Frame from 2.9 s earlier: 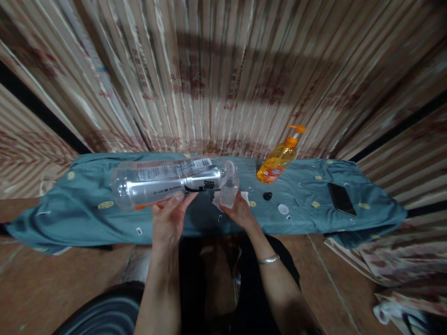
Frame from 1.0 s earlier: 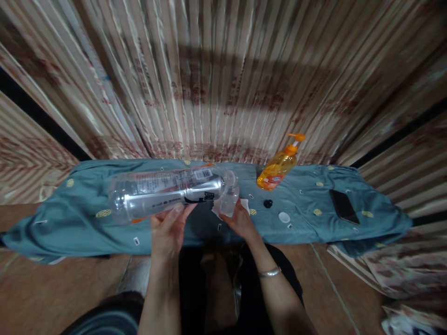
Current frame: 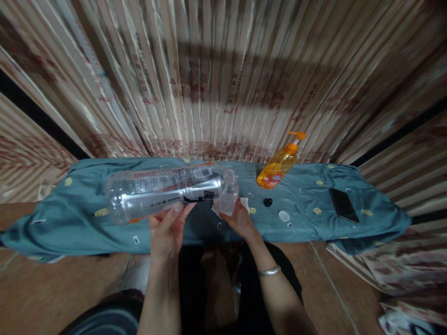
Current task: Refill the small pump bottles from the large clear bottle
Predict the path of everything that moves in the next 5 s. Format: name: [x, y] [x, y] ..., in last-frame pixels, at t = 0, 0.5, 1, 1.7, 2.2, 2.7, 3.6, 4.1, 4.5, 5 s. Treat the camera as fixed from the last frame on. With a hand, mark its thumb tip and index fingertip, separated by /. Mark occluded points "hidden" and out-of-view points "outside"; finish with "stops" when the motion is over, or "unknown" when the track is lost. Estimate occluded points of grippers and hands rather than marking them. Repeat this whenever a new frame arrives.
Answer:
left hand: [183, 202]/[172, 202] [182, 202]/[173, 201] [183, 202]/[173, 206] [183, 202]/[173, 210] [183, 202]/[173, 213] [183, 202]/[174, 209] [182, 201]/[174, 206] [183, 202]/[174, 207] [184, 203]/[173, 210] [186, 203]/[173, 215]

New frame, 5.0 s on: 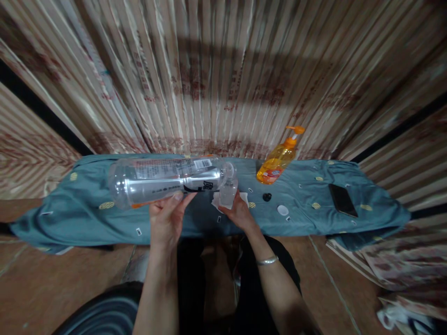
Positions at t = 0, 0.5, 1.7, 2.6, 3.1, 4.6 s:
large clear bottle with silver label: [171, 181] [172, 181] [176, 175] [176, 181] [171, 184] [163, 186]
left hand: [185, 192]/[173, 206] [184, 192]/[174, 204] [184, 187]/[175, 191] [184, 191]/[176, 200] [183, 191]/[170, 186] [180, 192]/[162, 179]

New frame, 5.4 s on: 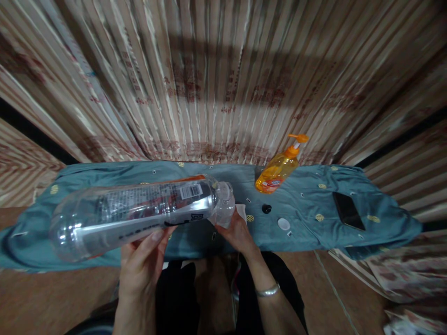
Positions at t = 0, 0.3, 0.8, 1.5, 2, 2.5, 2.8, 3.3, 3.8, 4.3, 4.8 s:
left hand: [164, 222]/[146, 199] [165, 224]/[144, 200] [163, 223]/[145, 201] [164, 224]/[147, 204] [164, 224]/[149, 209] [167, 227]/[148, 204] [167, 227]/[150, 200] [166, 225]/[142, 197] [167, 224]/[142, 199] [169, 224]/[138, 193] [168, 225]/[140, 196]

